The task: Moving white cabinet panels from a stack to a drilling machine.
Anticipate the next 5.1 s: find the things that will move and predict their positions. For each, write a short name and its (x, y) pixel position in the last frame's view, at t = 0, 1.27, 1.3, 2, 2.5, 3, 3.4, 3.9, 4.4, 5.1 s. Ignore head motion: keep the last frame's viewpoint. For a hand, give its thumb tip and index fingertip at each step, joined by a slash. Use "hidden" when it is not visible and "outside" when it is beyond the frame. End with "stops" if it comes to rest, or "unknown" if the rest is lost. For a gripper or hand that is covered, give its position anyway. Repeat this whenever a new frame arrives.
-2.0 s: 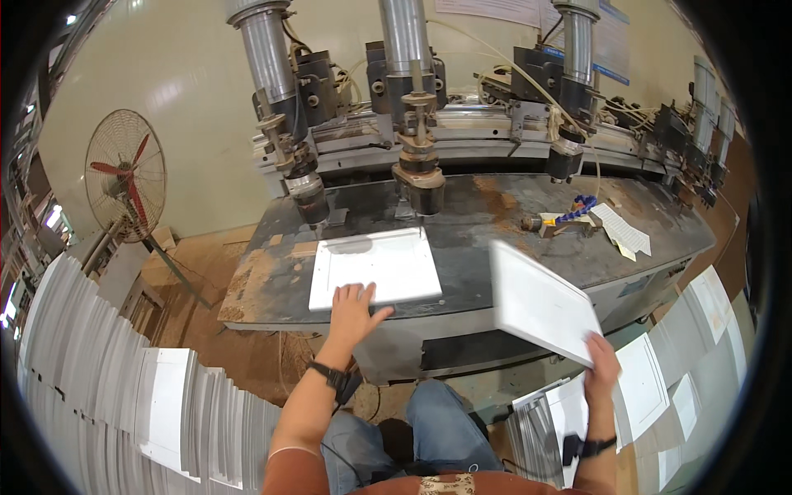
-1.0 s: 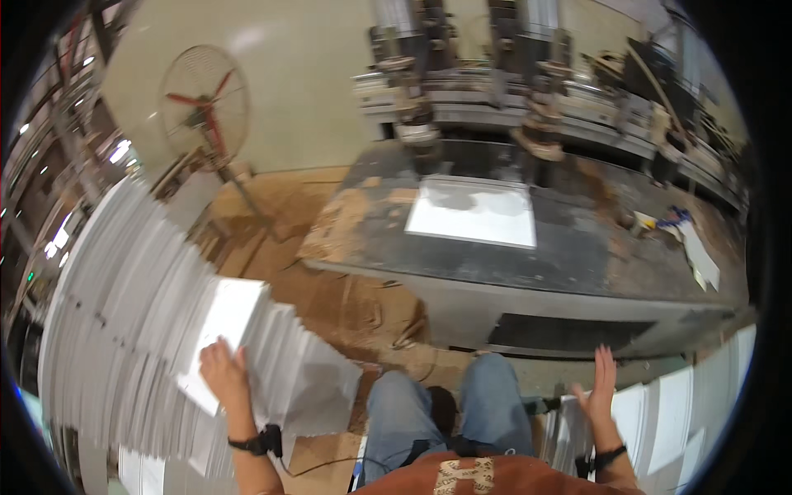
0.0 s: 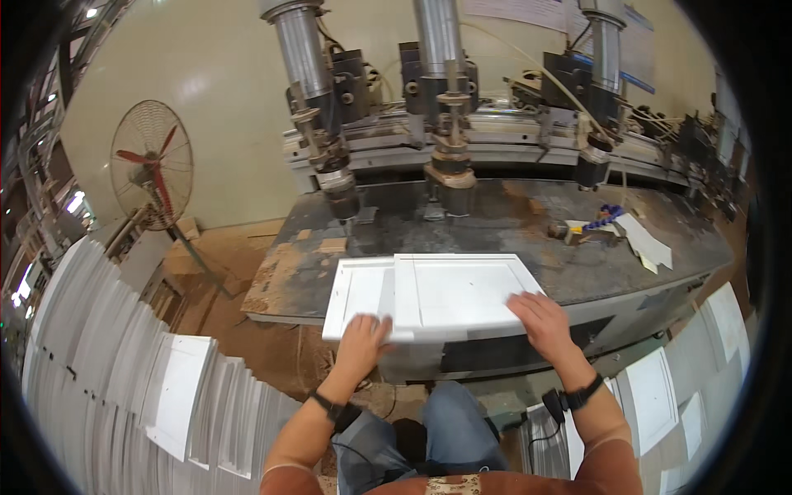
white cabinet panel: (369, 299) hidden hidden (168, 392) hidden hidden hidden hidden hidden hidden
white cabinet panel: (464, 291) (404, 253) (404, 253) (376, 314) (190, 377) (180, 383) (174, 387) (166, 392) (166, 392) hidden
white cabinet panel: hidden (591, 427) (591, 427) (457, 279) (403, 247) (385, 253) (385, 253) (373, 308) (202, 390) (168, 386)
white cabinet panel: hidden hidden hidden hidden hidden (592, 435) (583, 421) (455, 279) (395, 248) (394, 250)
left hand: (387, 341)/(383, 321) (333, 331)/(329, 312) (346, 319)/(342, 299) (377, 351)/(383, 327) (186, 429)/(182, 405) unknown
right hand: (528, 319)/(513, 305) (561, 468)/(578, 446) (562, 469)/(576, 446) (493, 301)/(483, 286) (422, 282)/(422, 260) (547, 462)/(578, 433) (577, 469)/(584, 446) (517, 306)/(502, 293) (423, 281)/(421, 261) (555, 479)/(575, 454)

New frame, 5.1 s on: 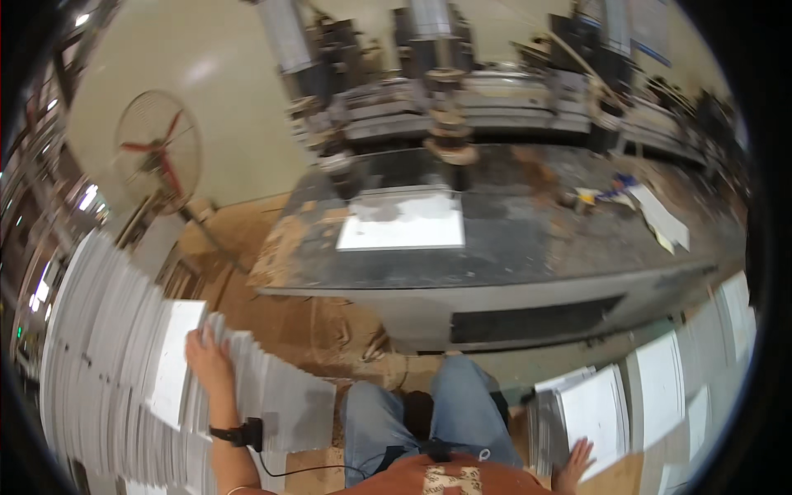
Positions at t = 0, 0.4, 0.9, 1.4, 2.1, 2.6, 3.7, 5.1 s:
white cabinet panel: (402, 220) (400, 224) (359, 344) (173, 368) (172, 361) (174, 353) (174, 353) hidden
white cabinet panel: (594, 421) (603, 397) (442, 243) (431, 219) (420, 232) (402, 222) (407, 221) (171, 361)
white cabinet panel: hidden hidden hidden hidden hidden (598, 402) (609, 376) (414, 222)
left hand: (234, 343)/(217, 325) (413, 249)/(398, 229) (332, 372)/(346, 359) (181, 405)/(172, 383) (190, 374)/(170, 366) (334, 340)/(330, 321) (408, 256)/(392, 235) (191, 381)/(169, 365)
right hand: (558, 466)/(580, 441) (593, 454)/(604, 429) (472, 276)/(453, 260) (449, 252)/(454, 234) (442, 265)/(444, 249) (418, 260)/(426, 233) (602, 442)/(613, 418) (443, 253)/(453, 240)

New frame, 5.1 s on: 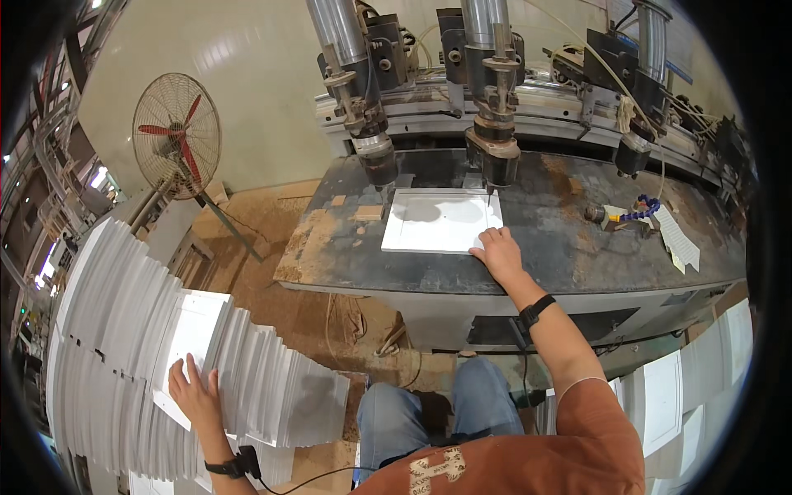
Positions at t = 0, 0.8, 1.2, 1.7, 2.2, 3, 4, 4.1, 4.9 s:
white cabinet panel: (443, 222) (438, 223) (438, 223) (434, 223) (349, 368) (187, 352) (187, 352) (187, 352) hidden
white cabinet panel: (662, 400) (662, 400) (656, 399) (593, 315) (442, 228) (434, 222) (421, 297) (419, 303) (188, 340)
white cabinet panel: hidden hidden hidden (661, 399) (661, 399) (661, 399) (630, 322) (622, 309) (440, 221)
left hand: (211, 375)/(188, 359) (417, 262)/(411, 242) (428, 262)/(419, 242) (435, 259)/(417, 236) (310, 393)/(323, 380) (255, 345)/(240, 325) (402, 330)/(409, 313) (395, 339)/(406, 323) (192, 359)/(178, 337)
right hand: (471, 254)/(481, 242) (612, 362)/(633, 341) (639, 442)/(648, 434) (631, 373)/(633, 356) (476, 265)/(479, 241) (649, 425)/(674, 413) (640, 390)/(644, 376) (638, 378)/(641, 363) (453, 254)/(456, 232)

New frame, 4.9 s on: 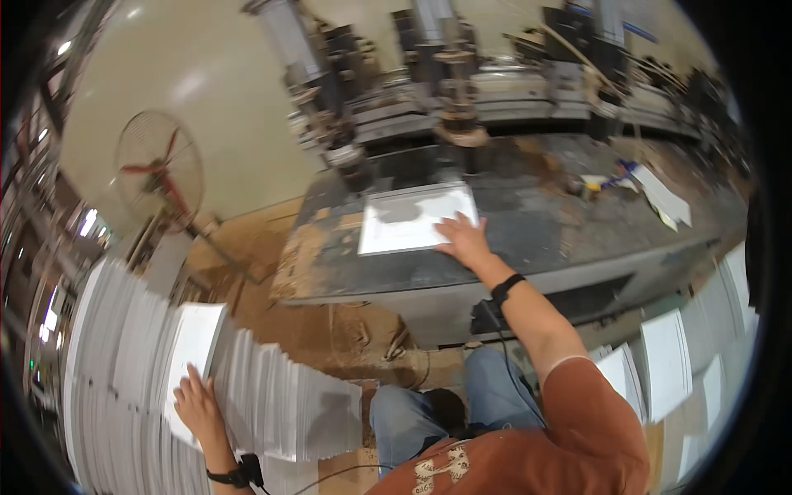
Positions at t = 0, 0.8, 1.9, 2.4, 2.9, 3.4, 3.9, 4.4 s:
white cabinet panel: (418, 219) (420, 225) (255, 363) (226, 326) (226, 326) (226, 326) (226, 326) hidden
white cabinet panel: (619, 377) (614, 386) (423, 216) (418, 222) (418, 222) (408, 236) (288, 362) (181, 362)
white cabinet panel: hidden hidden hidden (620, 371) (611, 386) (543, 260) (434, 222) (423, 219)
left hand: (201, 390)/(185, 370) (416, 266)/(406, 243) (249, 418)/(250, 394) (195, 381)/(176, 373) (406, 258)/(400, 234) (432, 278)/(418, 252) (269, 409)/(280, 391) (191, 377)/(174, 363)
right hand: (437, 248)/(437, 227) (601, 421)/(602, 402) (459, 244)/(461, 223) (523, 345)/(533, 311) (592, 421)/(596, 401) (577, 292)/(558, 275) (467, 253)/(468, 230) (469, 293)/(469, 266)

